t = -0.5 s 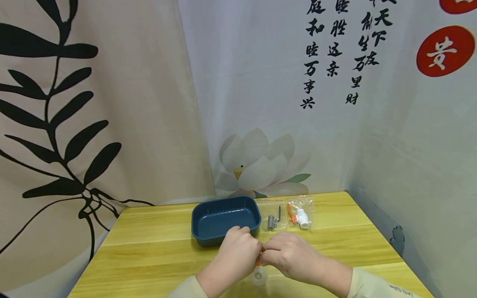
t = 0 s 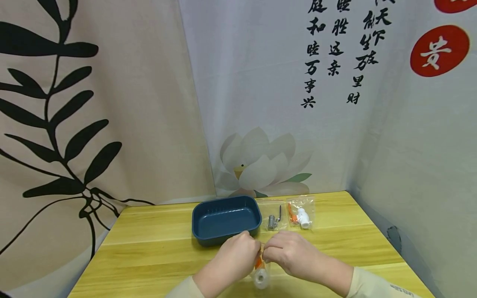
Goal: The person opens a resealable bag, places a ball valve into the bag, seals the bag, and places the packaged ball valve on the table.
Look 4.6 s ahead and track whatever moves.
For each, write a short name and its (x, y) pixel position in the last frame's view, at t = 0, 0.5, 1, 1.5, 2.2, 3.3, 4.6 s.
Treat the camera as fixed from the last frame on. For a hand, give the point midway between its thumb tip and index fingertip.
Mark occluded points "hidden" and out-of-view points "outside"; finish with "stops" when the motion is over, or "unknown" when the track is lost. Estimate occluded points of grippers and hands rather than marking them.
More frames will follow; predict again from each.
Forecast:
clear resealable bag with white and orange ball valve: (260, 272) (260, 271) (261, 272) (262, 277) (259, 277) (250, 272) (251, 268)
left hand: (251, 255) (244, 266) (249, 266) (245, 271) (245, 272) (237, 258) (230, 253)
right hand: (259, 257) (264, 250) (264, 252) (261, 276) (257, 272) (262, 256) (263, 249)

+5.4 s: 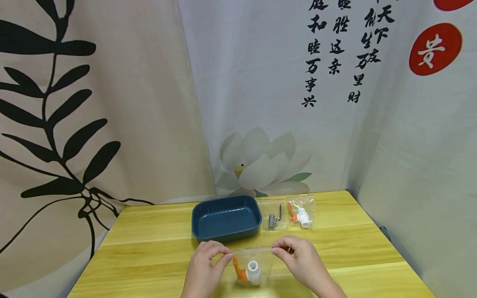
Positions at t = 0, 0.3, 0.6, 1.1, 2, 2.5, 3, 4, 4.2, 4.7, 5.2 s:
right hand: (267, 249) (267, 250) (267, 250) (267, 251) (265, 253) (265, 254) (264, 256) (259, 257) stops

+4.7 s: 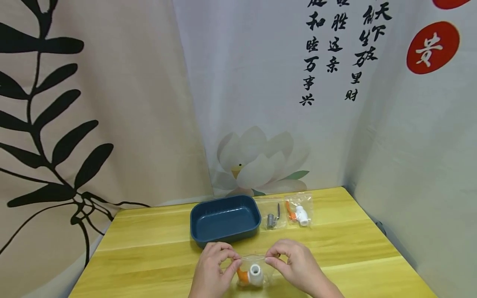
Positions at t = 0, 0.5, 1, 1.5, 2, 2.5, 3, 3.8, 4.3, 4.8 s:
left hand: (237, 260) (234, 260) (234, 261) (238, 261) (241, 263) (243, 264) (245, 264) (247, 266) stops
right hand: (261, 259) (262, 258) (262, 257) (258, 261) (259, 261) (256, 264) (256, 263) (250, 267) (252, 269) (256, 268)

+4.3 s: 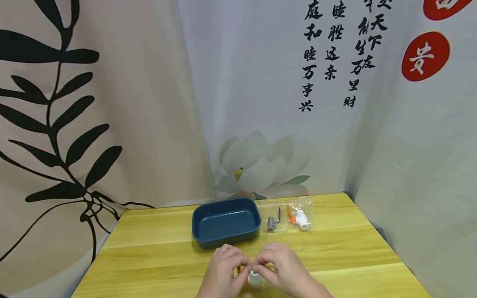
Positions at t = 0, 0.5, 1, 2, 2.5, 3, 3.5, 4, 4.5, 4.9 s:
left hand: (247, 267) (244, 266) (238, 267) (237, 266) (245, 270) (245, 272) (250, 272) (249, 271) (242, 268) (233, 264)
right hand: (248, 267) (253, 266) (260, 266) (260, 267) (251, 270) (251, 271) (250, 272) (250, 281) (243, 285) (241, 288)

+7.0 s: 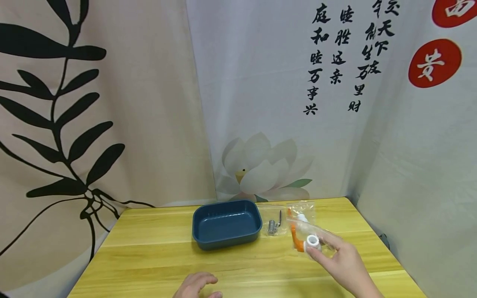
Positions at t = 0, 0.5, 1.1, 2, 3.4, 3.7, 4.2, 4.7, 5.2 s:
clear resealable bag with white and orange ball valve: (308, 239) (317, 229) (325, 214) (337, 195) (329, 210) (329, 215) (328, 217) (324, 217) hidden
left hand: (216, 286) (219, 288) (223, 289) (232, 291) outside outside outside outside unknown
right hand: (302, 238) (312, 230) (319, 218) (332, 195) (324, 210) stops

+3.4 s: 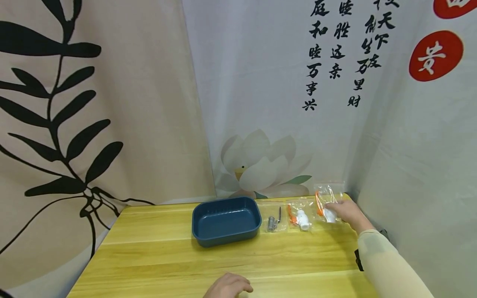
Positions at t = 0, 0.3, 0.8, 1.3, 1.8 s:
left hand: (248, 294) (253, 297) outside outside unknown

